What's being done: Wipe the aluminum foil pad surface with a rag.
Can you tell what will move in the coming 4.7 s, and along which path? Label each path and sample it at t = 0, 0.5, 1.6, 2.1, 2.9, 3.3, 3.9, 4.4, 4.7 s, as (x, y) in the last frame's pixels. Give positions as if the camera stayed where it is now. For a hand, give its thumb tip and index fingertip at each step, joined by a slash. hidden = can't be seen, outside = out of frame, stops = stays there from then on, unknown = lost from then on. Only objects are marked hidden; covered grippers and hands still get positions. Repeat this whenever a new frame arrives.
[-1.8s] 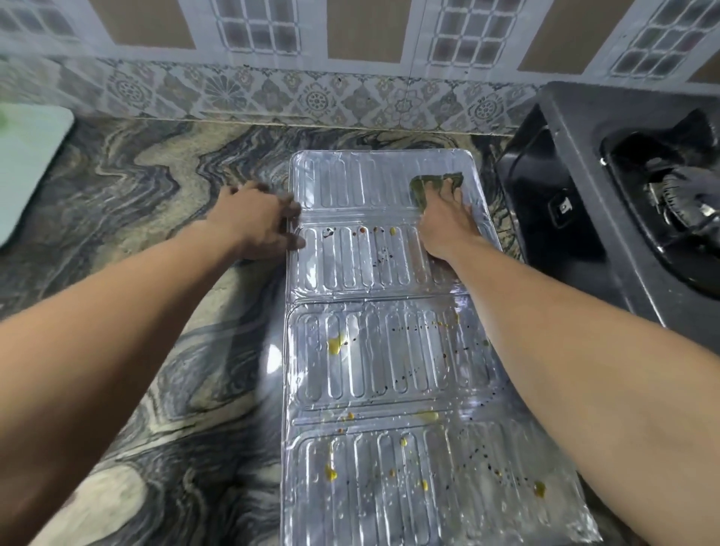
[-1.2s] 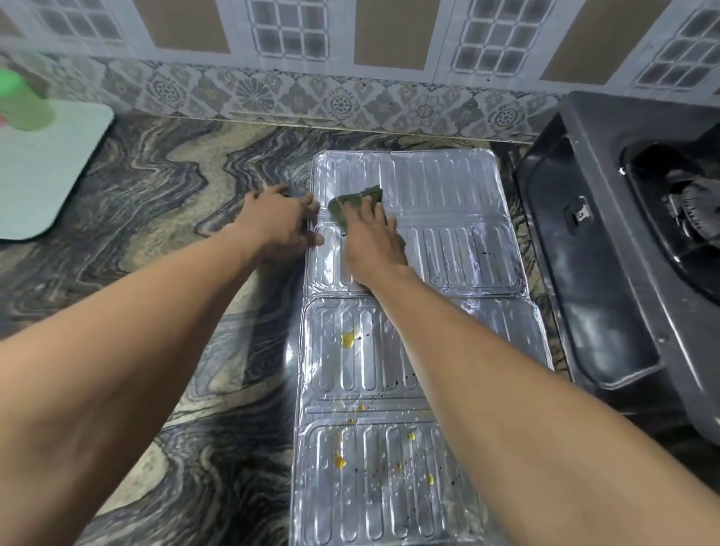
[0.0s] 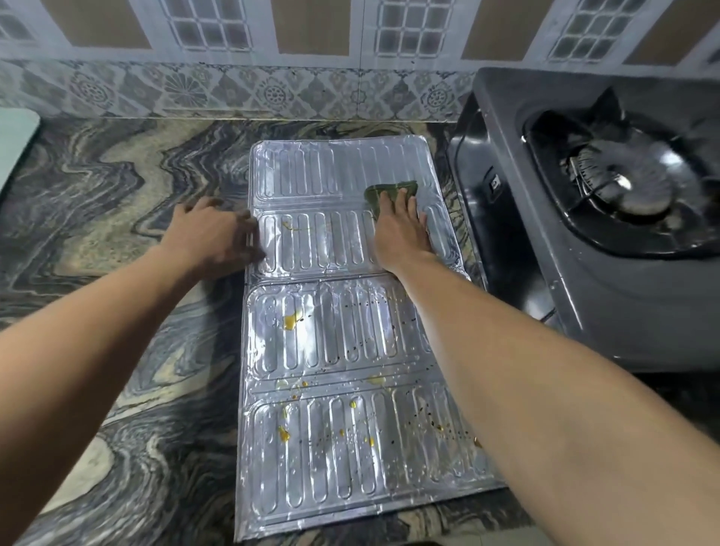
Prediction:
green striped rag: (391, 197) (422, 210) (292, 233) (363, 221) (391, 220) (333, 218) (326, 231) (410, 240) (350, 256)
left hand: (267, 253)/(253, 235) (267, 252)/(257, 226) (265, 249)/(255, 210) (268, 250)/(259, 216) (268, 287)/(256, 263) (272, 288)/(257, 275) (269, 285)/(252, 274) stops
right hand: (389, 226)/(390, 187) (413, 241)/(414, 217) (313, 257)/(278, 225) (369, 254)/(359, 209) (381, 245)/(382, 206) (340, 249)/(324, 216) (343, 264)/(314, 225) (405, 271)/(404, 233) (357, 283)/(346, 251)

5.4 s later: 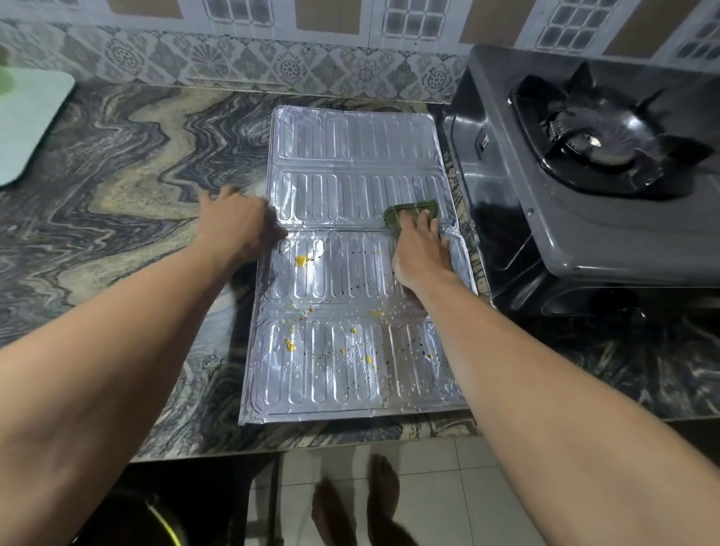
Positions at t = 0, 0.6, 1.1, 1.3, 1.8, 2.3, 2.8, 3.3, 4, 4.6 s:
green striped rag: (411, 216) (320, 225) (317, 223) (296, 230) (291, 266) (307, 300) (376, 251) (422, 252) (393, 251) (295, 306)
left hand: (285, 232)/(269, 227) (273, 238)/(266, 226) (263, 253)/(271, 217) (251, 256)/(270, 216) (251, 256)/(269, 217) (266, 255)/(270, 218) (268, 256)/(272, 222) (274, 264)/(273, 255) (269, 274)/(271, 253) (267, 279)/(262, 268)
right hand: (403, 249)/(408, 210) (344, 255)/(311, 213) (331, 255)/(307, 213) (321, 258)/(286, 220) (325, 290)/(276, 262) (338, 321)/(288, 298) (385, 290)/(369, 237) (418, 285)/(417, 236) (392, 282)/(383, 244) (338, 336)/(292, 311)

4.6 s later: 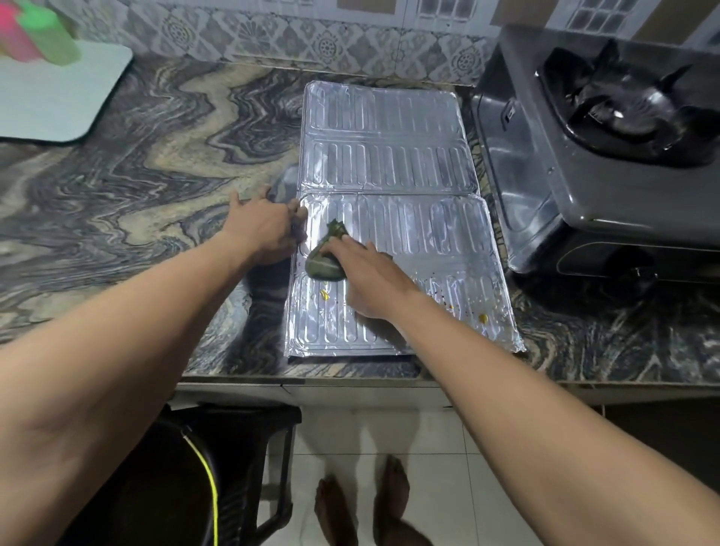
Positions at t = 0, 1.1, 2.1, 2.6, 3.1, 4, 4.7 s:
green striped rag: (327, 253) (382, 262) (417, 264) (323, 295) (382, 293) (469, 285) (373, 333)
left hand: (300, 234)/(295, 225) (303, 232)/(303, 216) (307, 228)/(299, 214) (305, 230)/(298, 215) (303, 243)/(292, 239) (306, 322)/(306, 273) (303, 320)/(304, 277)
right hand: (364, 283)/(324, 258) (397, 296)/(376, 244) (413, 289)/(410, 252) (350, 329)/(303, 284) (401, 334)/(363, 278) (474, 323)/(457, 268) (386, 371)/(346, 319)

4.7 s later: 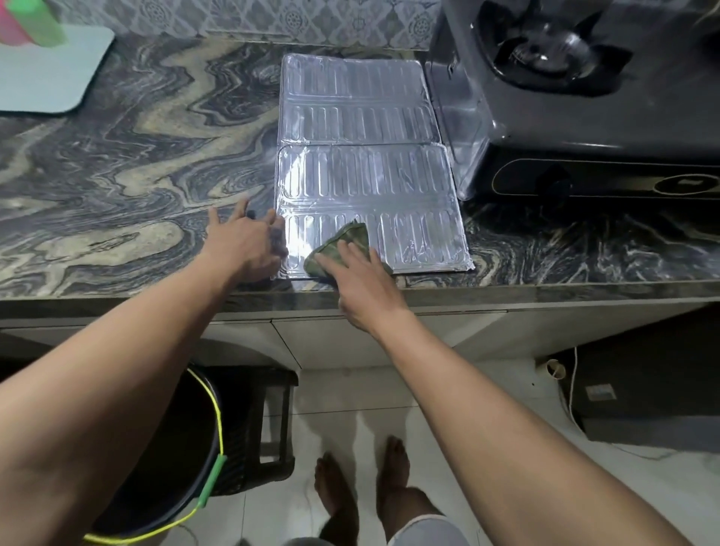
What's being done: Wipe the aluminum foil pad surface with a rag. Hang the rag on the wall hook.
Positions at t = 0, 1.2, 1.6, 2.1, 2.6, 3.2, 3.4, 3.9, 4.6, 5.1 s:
green striped rag: (341, 251) (338, 224) (351, 250) (403, 240) (421, 222) (468, 120) (485, 103) outside outside outside
left hand: (282, 247)/(281, 214) (284, 248)/(287, 215) (278, 248)/(287, 222) (281, 242)/(276, 256) (413, 199)/(409, 198) (468, 57)/(464, 70) outside/(494, 39) outside outside outside
right hand: (354, 283)/(318, 241) (343, 257)/(324, 218) (375, 281)/(338, 245) (422, 262)/(395, 236) (440, 219)/(424, 191) (512, 56)/(479, 90) (542, 4)/(512, 56) outside outside outside

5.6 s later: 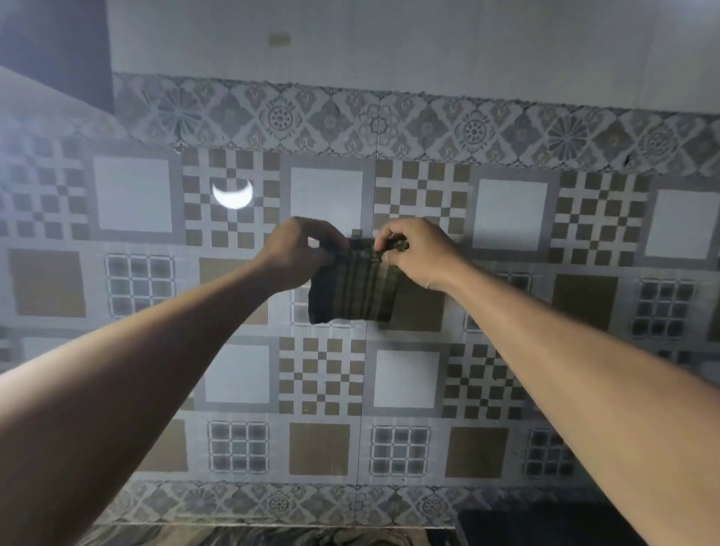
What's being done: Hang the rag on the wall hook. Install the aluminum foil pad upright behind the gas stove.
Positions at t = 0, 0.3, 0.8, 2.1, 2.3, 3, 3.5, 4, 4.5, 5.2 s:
green striped rag: (356, 284) (348, 256) (352, 272) (358, 266) stops
left hand: (331, 251)/(348, 249) (326, 223)/(344, 220) (327, 250)/(344, 238) outside outside outside outside outside outside outside
right hand: (384, 254)/(374, 252) (382, 230)/(364, 222) (389, 259)/(370, 244) outside/(307, 501) outside outside outside outside (352, 526)/(342, 519) (399, 507)/(382, 500)

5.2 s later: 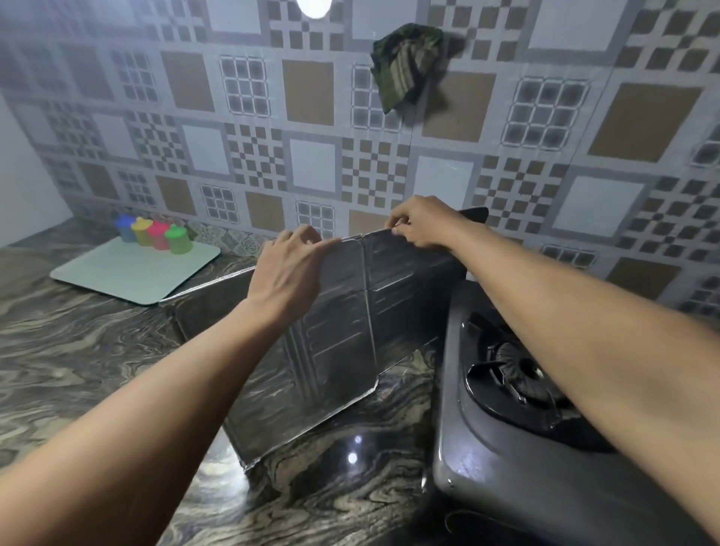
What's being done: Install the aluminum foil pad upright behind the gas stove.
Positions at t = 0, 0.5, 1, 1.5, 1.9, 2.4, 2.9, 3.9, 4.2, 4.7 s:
folding aluminum foil pad: (354, 321) (361, 318) (376, 314) (382, 318) (388, 300) (405, 290) (412, 271) (504, 243) (515, 244) (535, 237)
left hand: (297, 260)/(340, 227) (327, 260)/(340, 231) (342, 236)/(328, 251) (314, 279)/(246, 232) (301, 296)/(231, 237) (323, 284)/(259, 253) (294, 277)/(297, 264) (419, 226)/(419, 221) (421, 228)/(423, 215) (417, 232)/(431, 197)
right hand: (395, 231)/(387, 229) (362, 234)/(356, 235) (363, 227)/(358, 228) (342, 241)/(342, 238) (369, 219)/(367, 223) (392, 214)/(390, 217) (428, 199)/(426, 203) (571, 210)/(561, 216) (572, 218)/(561, 221) (589, 196)/(574, 195)

